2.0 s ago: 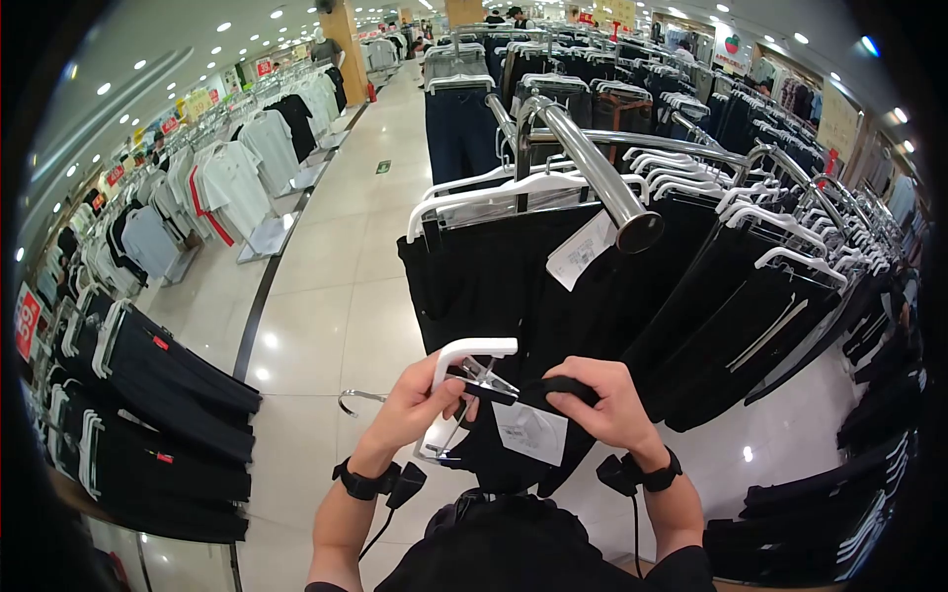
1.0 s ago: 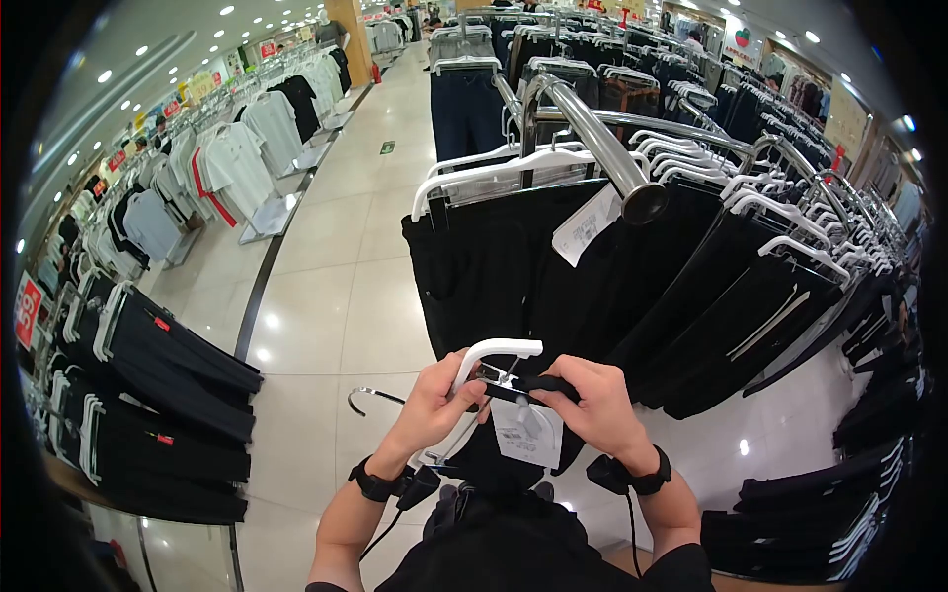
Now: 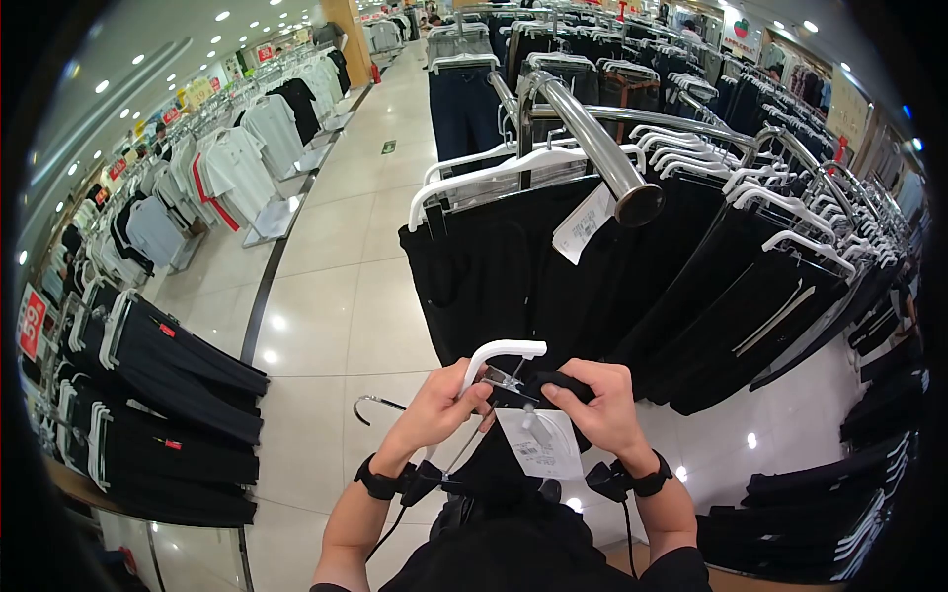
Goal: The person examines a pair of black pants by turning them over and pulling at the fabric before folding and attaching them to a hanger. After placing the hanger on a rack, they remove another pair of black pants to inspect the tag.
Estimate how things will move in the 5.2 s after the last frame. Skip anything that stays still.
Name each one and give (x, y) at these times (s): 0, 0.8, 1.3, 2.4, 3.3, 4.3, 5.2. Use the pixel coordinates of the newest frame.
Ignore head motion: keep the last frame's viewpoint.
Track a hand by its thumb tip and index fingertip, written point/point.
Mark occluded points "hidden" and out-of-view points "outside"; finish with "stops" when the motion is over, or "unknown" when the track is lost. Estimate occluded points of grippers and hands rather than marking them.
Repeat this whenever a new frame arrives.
black pants with white tag: (501, 456) (506, 429) (559, 455) (566, 390) (538, 349) (545, 320) (550, 338)
white clip hanger: (456, 403) (467, 382) (476, 405) (591, 273) (552, 219) stops
left hand: (489, 386)/(487, 387) (510, 384)/(504, 376) (557, 420)/(538, 399) (442, 338)/(428, 305) (422, 271)/(425, 268) (447, 357)/(447, 357) (445, 376)/(438, 378)
right hand: (548, 389)/(554, 385) (553, 395)/(555, 380) (564, 413)/(571, 397) (753, 276)/(729, 291) (673, 212)/(664, 232) (605, 350)/(615, 347) (620, 385)/(632, 386)

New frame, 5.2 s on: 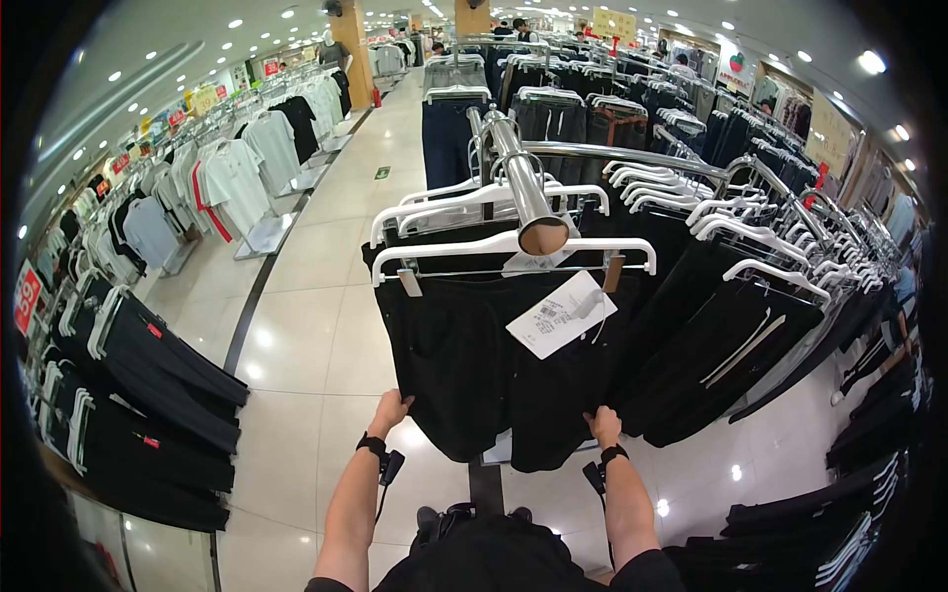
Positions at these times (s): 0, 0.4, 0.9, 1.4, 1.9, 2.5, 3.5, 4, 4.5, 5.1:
black pants with white tag: (504, 363) (495, 364) (455, 353) (455, 353) (455, 353) (455, 353) (455, 353) (455, 353) hidden hidden
left hand: (411, 396)/(405, 398) (408, 422)/(403, 428) (375, 469)/(370, 474) (353, 510)/(350, 515) (335, 504)/(333, 509) (303, 438)/(301, 445) (348, 300)/(344, 303) (341, 276)/(337, 280) (366, 252)/(361, 256) (425, 196)/(419, 201)
right hand: (584, 414)/(596, 416) (582, 429)/(596, 430) (559, 470)/(575, 462) (503, 504)/(509, 504) (457, 486)/(462, 486) (430, 440)/(432, 444) (413, 401)/(413, 409) (400, 344)/(398, 350) (438, 295)/(435, 302) (494, 226)/(494, 232)

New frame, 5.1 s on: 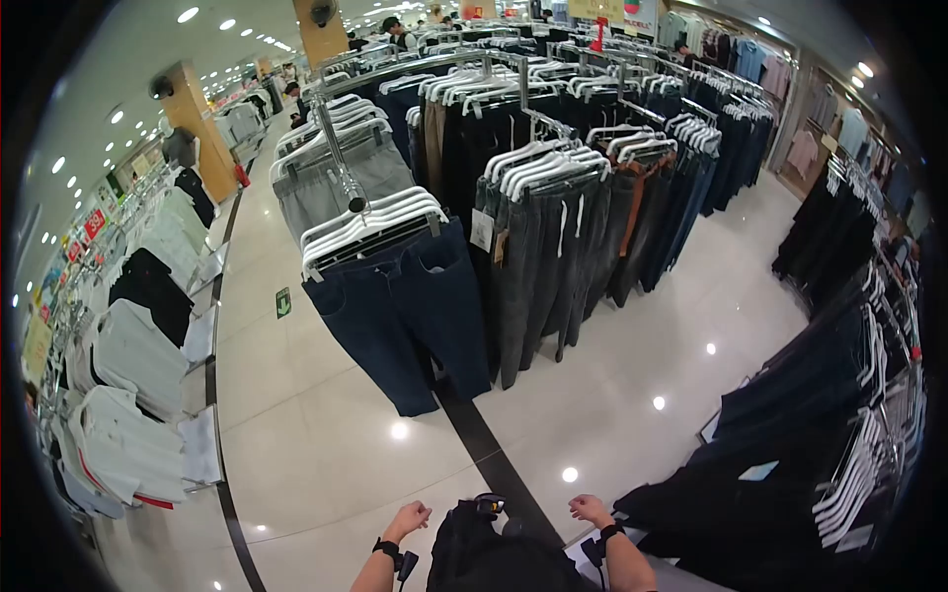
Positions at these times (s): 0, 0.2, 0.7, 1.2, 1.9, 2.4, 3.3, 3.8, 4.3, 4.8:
black pants with white drawstring: hidden hidden hidden (394, 220) (394, 220) (394, 220) (393, 216) (384, 212) (374, 207) (430, 174)
white clip hanger: (370, 203) (370, 203) (370, 203) (370, 203) (370, 203) (370, 203) (362, 196) (357, 193) (354, 173) (408, 119)
left hand: (431, 510)/(425, 515) (425, 509)/(419, 516) (426, 415)/(424, 423) (427, 453)/(427, 462) (437, 434)/(439, 443) (434, 450)/(435, 458) (447, 440)/(449, 449) (450, 439)/(453, 448) (446, 457)/(449, 465) (416, 440)/(417, 447)
right hand: (568, 504)/(568, 505) (561, 486)/(562, 489) (572, 413)/(571, 417) (521, 349)/(523, 352) (443, 184)/(440, 178) (426, 214)/(424, 211) (418, 187)/(425, 186) (396, 191)/(387, 178) (396, 171)/(400, 173) (456, 130)/(461, 137)

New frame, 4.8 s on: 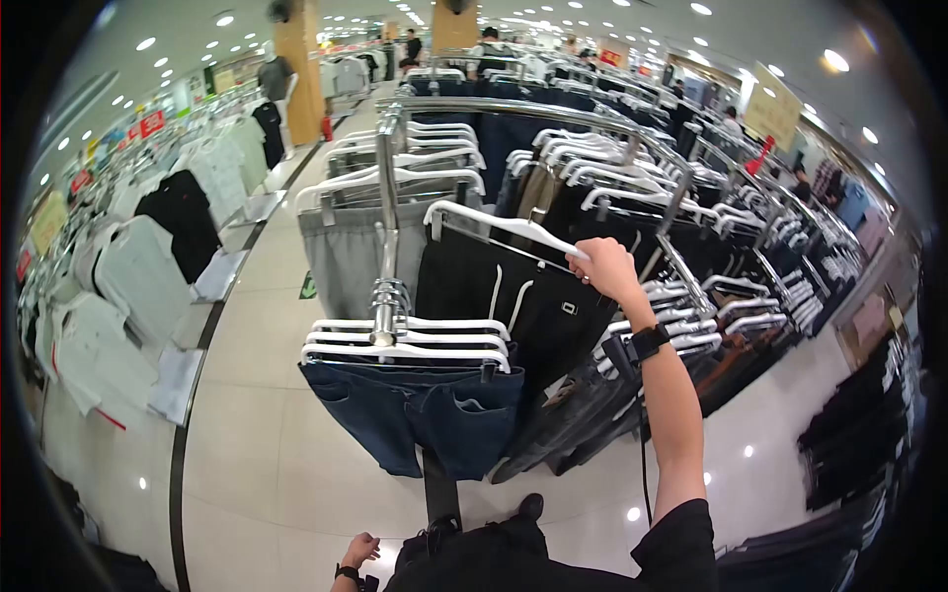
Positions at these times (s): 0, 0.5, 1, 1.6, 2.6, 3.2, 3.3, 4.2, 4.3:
black pants with white drawstring: (511, 303) (570, 354) (699, 437) (718, 501) (549, 547) outside outside (615, 579) (612, 581)
white clip hanger: (511, 226) (649, 244) (861, 336) (793, 439) (510, 527) (564, 551) (583, 549) (618, 514) (617, 516)
left hand: (378, 540)/(376, 545) (398, 489)/(393, 493) (443, 488)/(437, 488) (497, 510)/(492, 510) (549, 561)/(539, 544) outside outside (665, 566)/(650, 556) (661, 566)/(649, 557)
right hand: (573, 257)/(575, 268) (699, 316)/(700, 327) (879, 426)/(871, 432) (812, 486)/(809, 472) outside/(608, 569) outside outside outside outside

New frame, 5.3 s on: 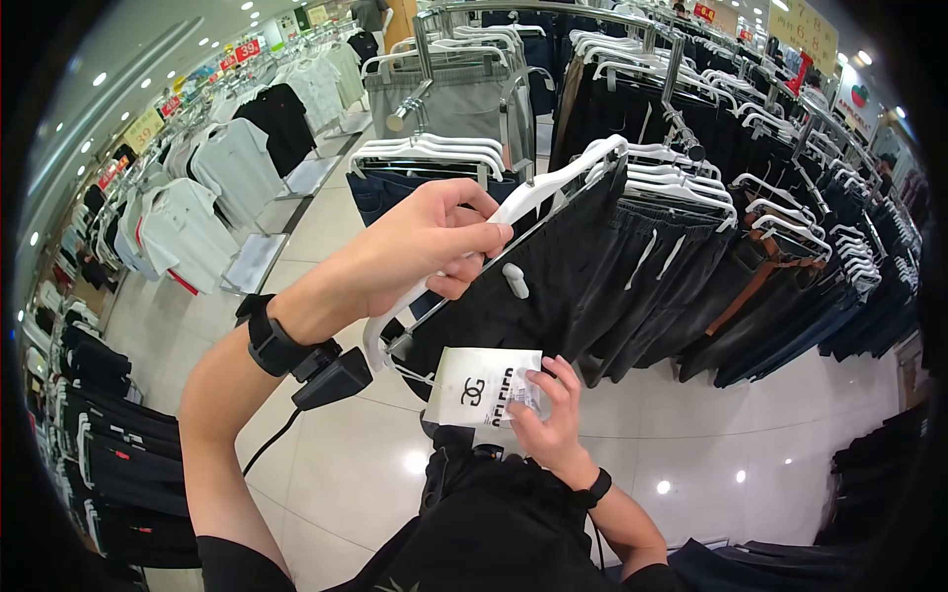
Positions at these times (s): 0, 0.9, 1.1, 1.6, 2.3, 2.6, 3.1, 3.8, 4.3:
black pants with white drawstring: (511, 303) (540, 296) (541, 293) (555, 294) (562, 301) (562, 309) (551, 322) (525, 332) (524, 325)
white clip hanger: (515, 204) (555, 205) (556, 205) (562, 210) (573, 224) (575, 232) (564, 245) (541, 260) (537, 260)
left hand: (509, 238)/(505, 232) (549, 230)/(539, 230) (548, 230)/(539, 230) (556, 233)/(545, 232) (572, 248)/(558, 245) (574, 258)/(558, 255) (561, 273)/(547, 271) (540, 283)/(528, 281) (534, 284)/(526, 283)
right hand: (515, 408)/(517, 404) (484, 450)/(522, 354) (512, 426)/(514, 377) (514, 412)/(511, 405) (511, 417)/(513, 398) (501, 421)/(498, 392) (486, 421)/(487, 402) (458, 421)/(437, 395) (462, 381)/(469, 384)

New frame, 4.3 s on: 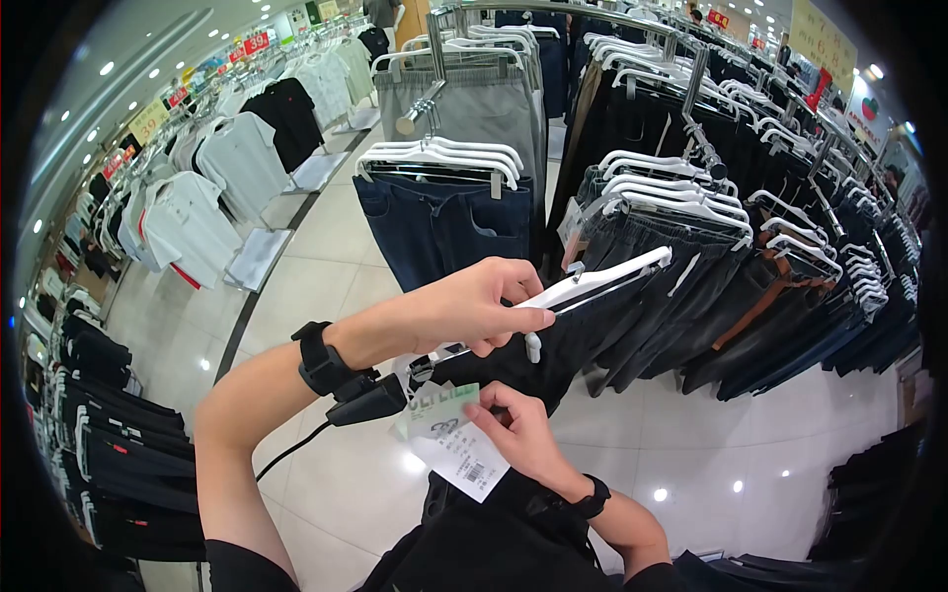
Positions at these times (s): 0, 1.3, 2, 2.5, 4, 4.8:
black pants with white drawstring: (541, 363) (551, 355) (550, 431) (567, 404) (522, 394) (513, 439)
white clip hanger: (557, 293) (568, 282) (580, 330) (592, 317) (592, 347) (574, 408)
left hand: (554, 321)/(544, 316) (556, 312)/(546, 305) (579, 387)/(577, 350) (521, 377)/(532, 348) (479, 383)/(466, 352) (492, 440)/(482, 407)
right hand: (470, 410)/(477, 412) (502, 434)/(488, 414) (579, 374)/(570, 326) (580, 340)/(571, 315) (608, 400)/(635, 370) (525, 425)/(533, 385)

